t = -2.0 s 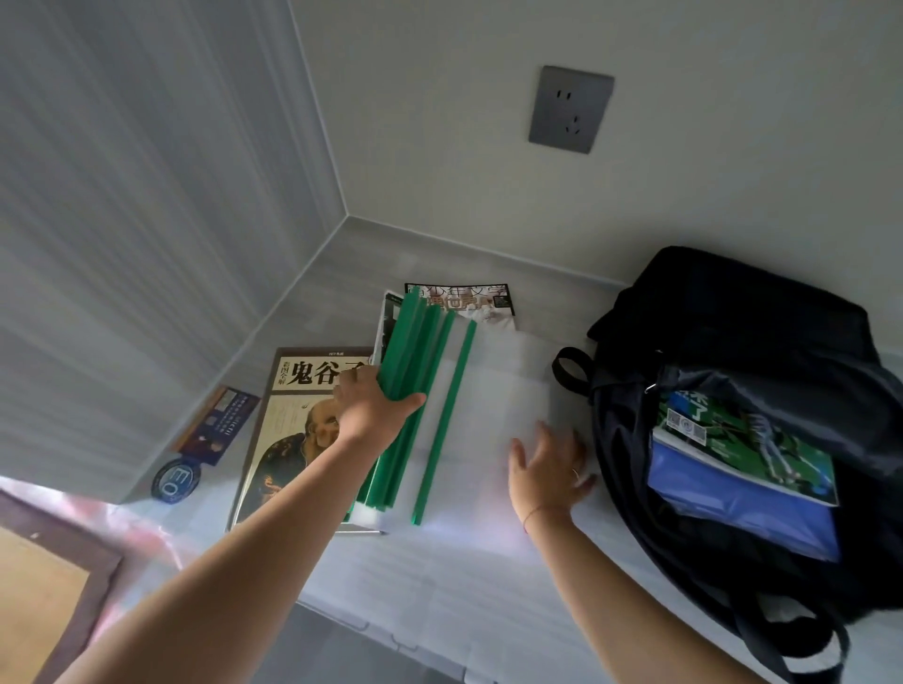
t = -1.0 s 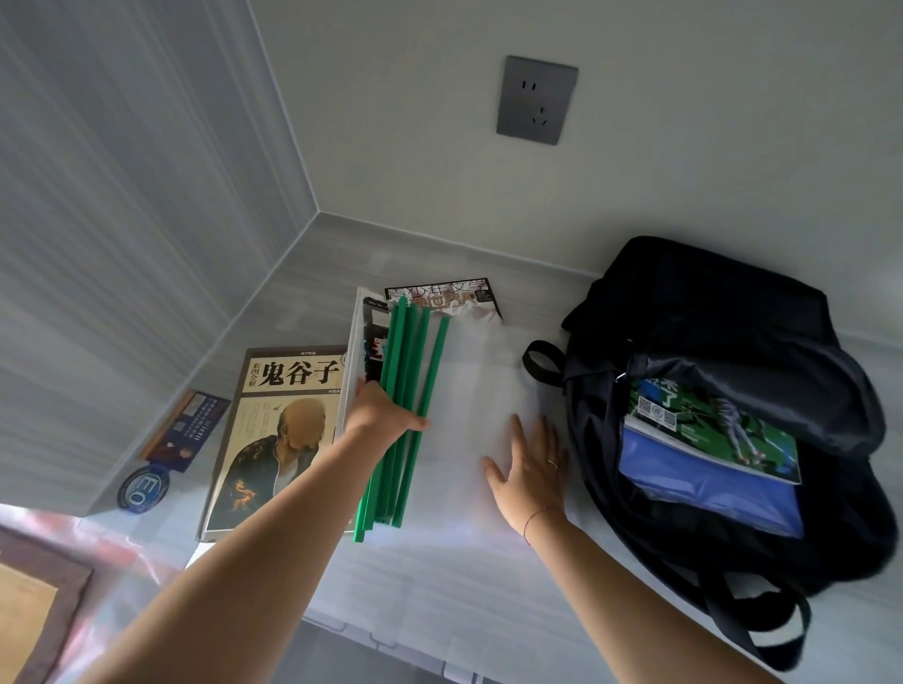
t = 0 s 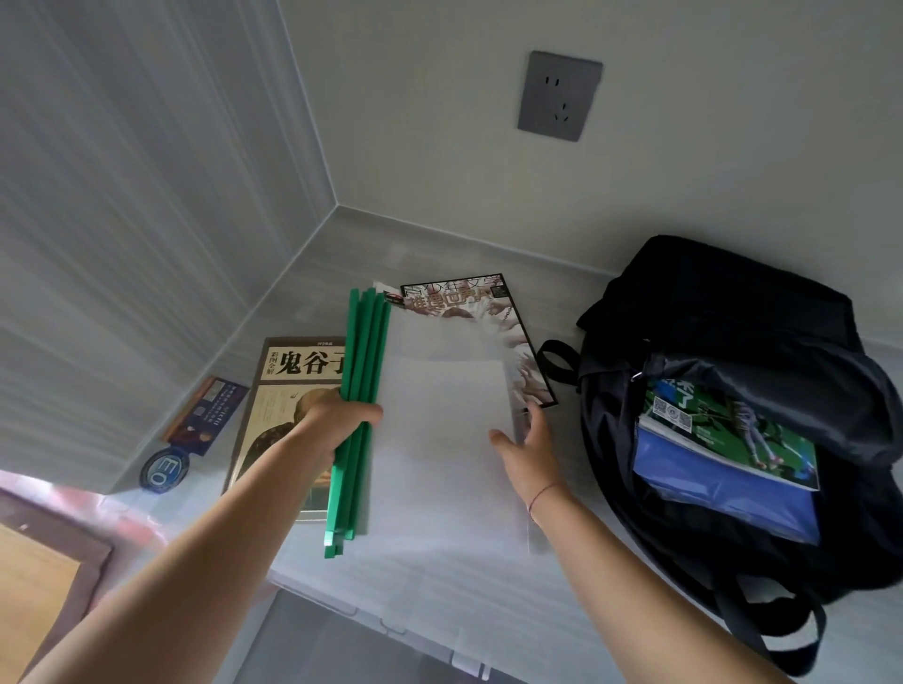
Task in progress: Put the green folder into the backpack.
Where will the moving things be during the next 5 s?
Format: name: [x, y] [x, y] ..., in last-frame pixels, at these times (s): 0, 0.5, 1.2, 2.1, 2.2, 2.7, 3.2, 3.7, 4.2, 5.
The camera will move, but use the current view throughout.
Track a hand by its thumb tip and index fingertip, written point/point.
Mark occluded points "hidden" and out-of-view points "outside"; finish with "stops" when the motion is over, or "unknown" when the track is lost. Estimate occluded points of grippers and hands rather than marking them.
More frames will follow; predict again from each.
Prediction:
stack of clear folders with green spines: [430, 423] [444, 410] [476, 304] [550, 315] [613, 349] [805, 576] outside outside [802, 652] [791, 624]
black backpack: [741, 420] [741, 420] [741, 420] [741, 420] [741, 420] [741, 420] [741, 420] [868, 428] outside outside
green-covered magazine: [731, 434] [731, 434] [731, 434] [731, 434] [731, 434] [731, 434] [731, 434] [810, 470] [859, 451] [883, 424]
left hand: [383, 425]/[363, 412] [394, 430]/[379, 399] [403, 338]/[392, 311] [482, 316]/[461, 306] [545, 343]/[519, 334] [756, 522]/[709, 500] [667, 436]/[737, 375] [623, 429]/[673, 405] [692, 395]/[747, 376] [727, 353]/[753, 344]
right hand: [491, 429]/[525, 397] [504, 425]/[508, 414] [537, 332]/[537, 301] [627, 327]/[619, 322] [699, 364]/[688, 355] [892, 667]/[900, 668] outside outside outside outside/[849, 667]

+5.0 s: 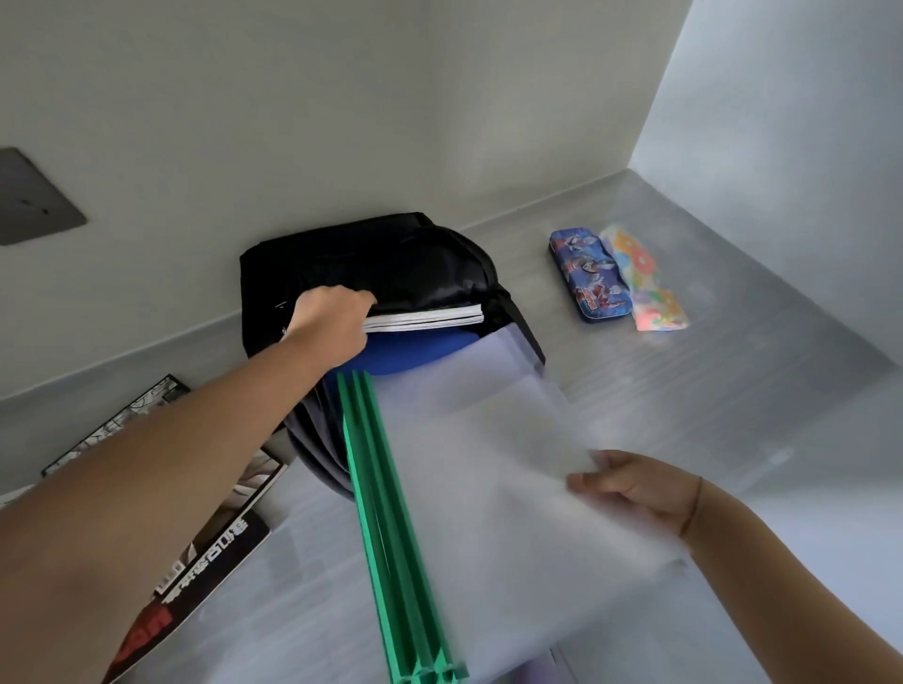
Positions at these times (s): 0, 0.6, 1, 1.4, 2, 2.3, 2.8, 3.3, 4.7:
stack of clear folders with green spines: [494, 487] [492, 435] [474, 431] [486, 437] [474, 424] [435, 416] [442, 411] [439, 418] [433, 402]
left hand: [349, 321]/[367, 299] [355, 315]/[377, 291] [355, 313]/[377, 288] [354, 314]/[377, 293] [355, 315]/[383, 292] [354, 320]/[380, 297] [357, 324]/[380, 296] [352, 368]/[373, 331] [356, 346]/[372, 314]
right hand: [565, 490]/[542, 478] [566, 419]/[556, 435] [543, 447]/[525, 455] [556, 408]/[548, 415] [551, 407]/[541, 413] [503, 432]/[493, 436] [507, 407]/[511, 418] [557, 446]/[526, 437] [467, 436]/[469, 423]

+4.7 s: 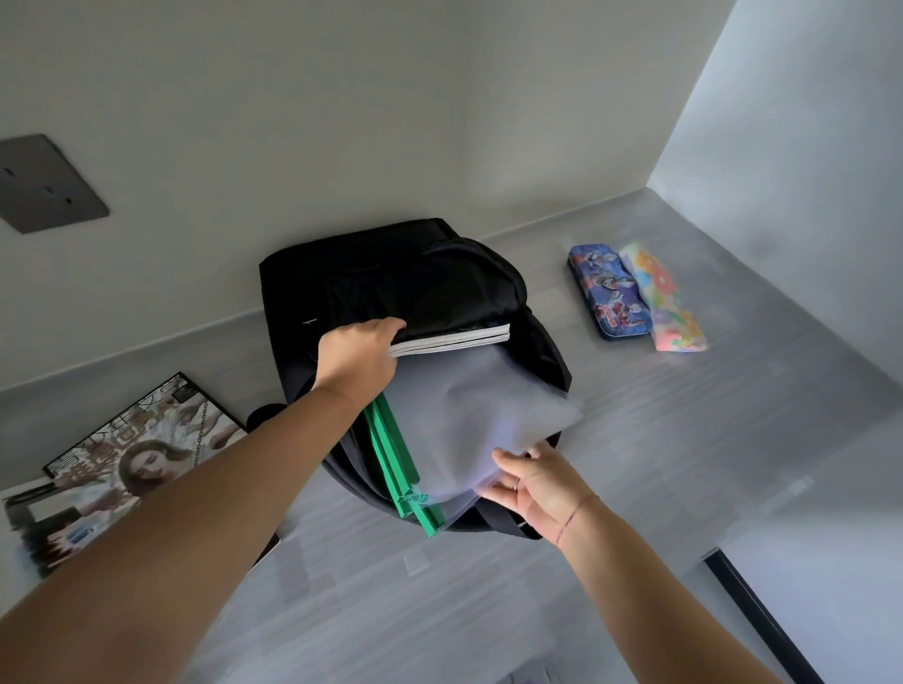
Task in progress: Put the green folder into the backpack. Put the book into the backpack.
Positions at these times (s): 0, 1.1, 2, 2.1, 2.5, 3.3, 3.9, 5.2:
stack of clear folders with green spines: [459, 416] [437, 392] [421, 409] [420, 407] [406, 401] [398, 409] stops
stack of magazines: [141, 465] [141, 465] [141, 465] [141, 465] [141, 465] [141, 465] outside outside
black backpack: [412, 338] [402, 343] [398, 360] [399, 362] [402, 362] [390, 360] stops
green-covered magazine: [449, 340] [445, 350] [430, 366] stops
left hand: [377, 353]/[395, 322] [405, 372]/[396, 332] [369, 449]/[315, 419] [370, 457]/[318, 421] [369, 470]/[325, 426] [315, 409]/[273, 376] [44, 548]/outside [107, 526]/[89, 513]
right hand: [489, 452]/[492, 438] [469, 411]/[466, 408] [442, 411]/[439, 408] [442, 415]/[439, 411] [430, 406]/[433, 402] [402, 400]/[387, 374] [195, 480]/[199, 460] [157, 482]/[177, 443]

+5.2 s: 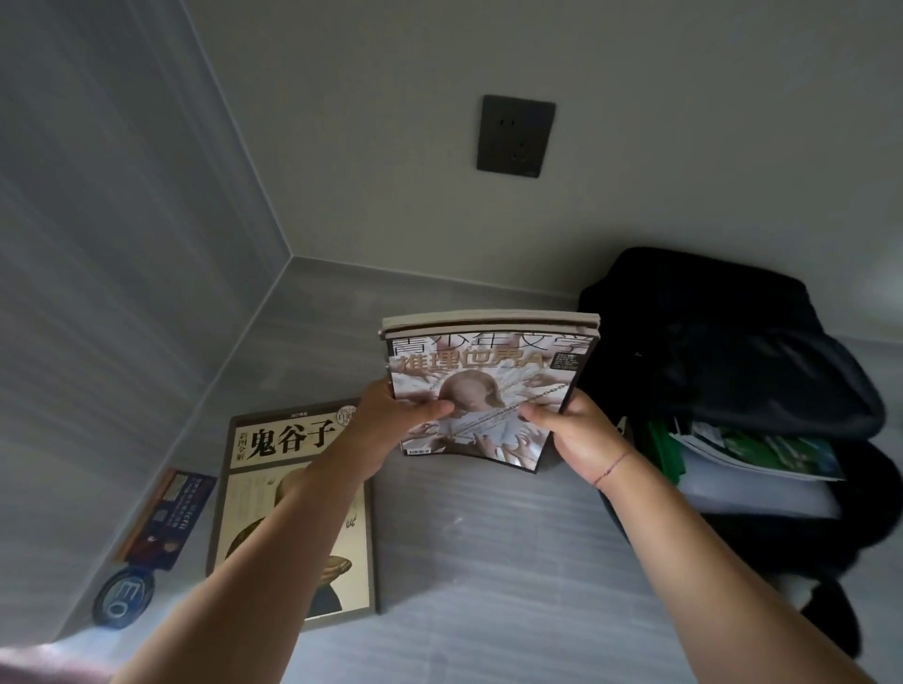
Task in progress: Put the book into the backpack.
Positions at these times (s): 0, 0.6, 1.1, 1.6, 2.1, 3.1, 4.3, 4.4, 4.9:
stack of magazines: [487, 391] [605, 382] [900, 554] [812, 606] [739, 442] [741, 413] hidden hidden [778, 425]
beige book with old man portrait: [282, 508] [282, 508] [282, 508] [282, 508] [282, 508] [282, 508] [298, 520] [296, 520] [383, 466]
black backpack: [734, 416] [734, 416] [734, 416] [774, 417] [798, 428] [783, 423] [636, 405] stops
left hand: [453, 416]/[444, 398] [586, 368]/[567, 374] [718, 440]/[731, 377] [761, 325]/[737, 323] [772, 311]/[755, 310] [750, 367]/[741, 346] [242, 482]/[236, 501] [256, 479]/[239, 501] [328, 400]/[335, 439]
right hand: [512, 408]/[510, 380] [688, 423]/[677, 395] outside outside/[886, 645] [820, 455]/[813, 461] [813, 439]/[843, 440] [335, 489]/[346, 494] [332, 484]/[340, 488] [431, 413]/[426, 412]

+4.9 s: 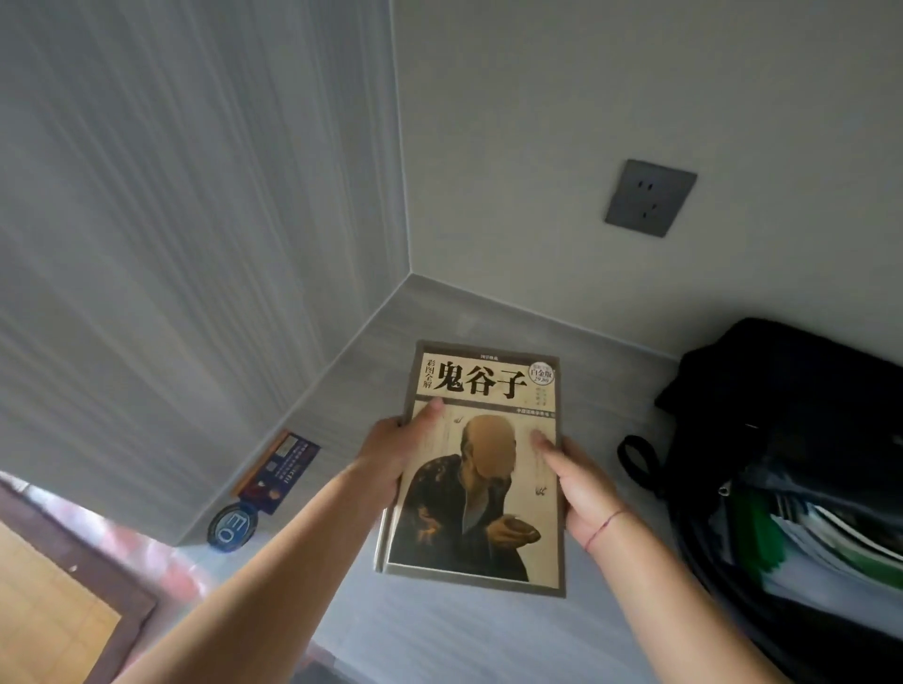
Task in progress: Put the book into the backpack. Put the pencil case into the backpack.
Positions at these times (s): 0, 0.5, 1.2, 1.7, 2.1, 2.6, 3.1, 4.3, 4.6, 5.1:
beige book with old man portrait: [477, 468] outside outside outside outside outside hidden hidden hidden hidden
black backpack: [790, 479] [790, 479] [857, 485] [892, 527] [871, 529] [835, 534] [815, 531] [762, 476] stops
left hand: [442, 397]/[437, 434] [757, 418]/[737, 465] [884, 430]/[862, 433] outside/[902, 420] [899, 450]/[885, 459] [873, 491]/[864, 490] [821, 472]/[809, 470] outside outside outside
right hand: [531, 430]/[522, 429] outside outside outside outside outside outside outside outside outside

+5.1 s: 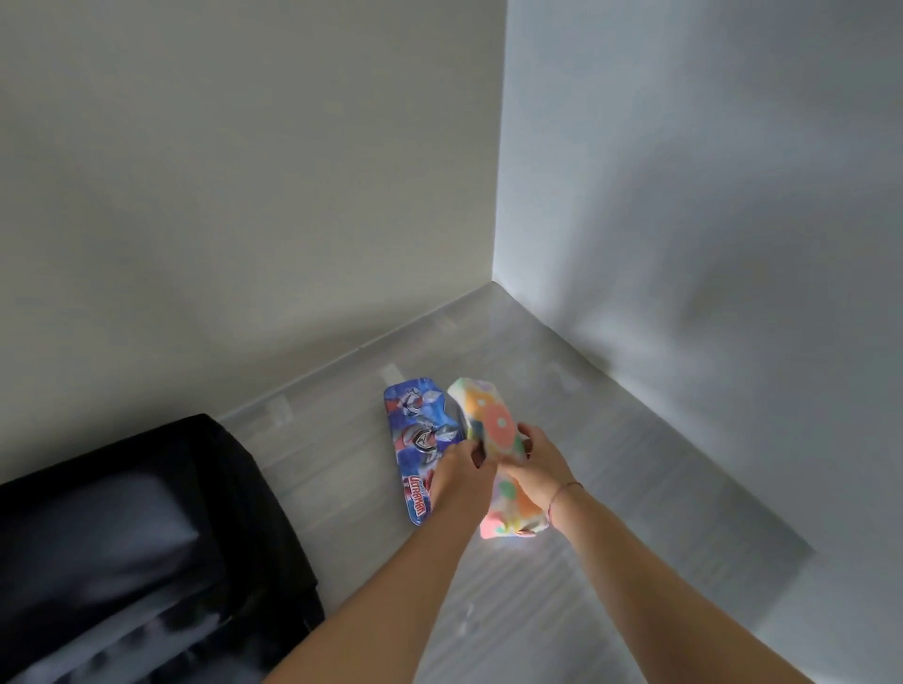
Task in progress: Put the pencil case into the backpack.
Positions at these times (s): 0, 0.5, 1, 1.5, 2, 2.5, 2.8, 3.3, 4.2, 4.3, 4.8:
floral pencil pouch: [497, 454] [460, 477] [144, 653] outside outside outside outside stops
black backpack: [148, 571] [148, 571] [148, 571] [148, 571] [181, 644] [175, 657] [158, 676] [166, 673] [194, 657] [193, 658] [176, 670]
left hand: [495, 449]/[492, 457] [440, 475]/[451, 455] outside outside outside outside outside outside outside outside outside/[40, 676]
right hand: [498, 458]/[511, 427] [441, 474]/[441, 451] [86, 658]/[110, 631] outside outside outside outside outside [225, 558]/[242, 556] [234, 556]/[249, 552] [206, 578]/[203, 584]

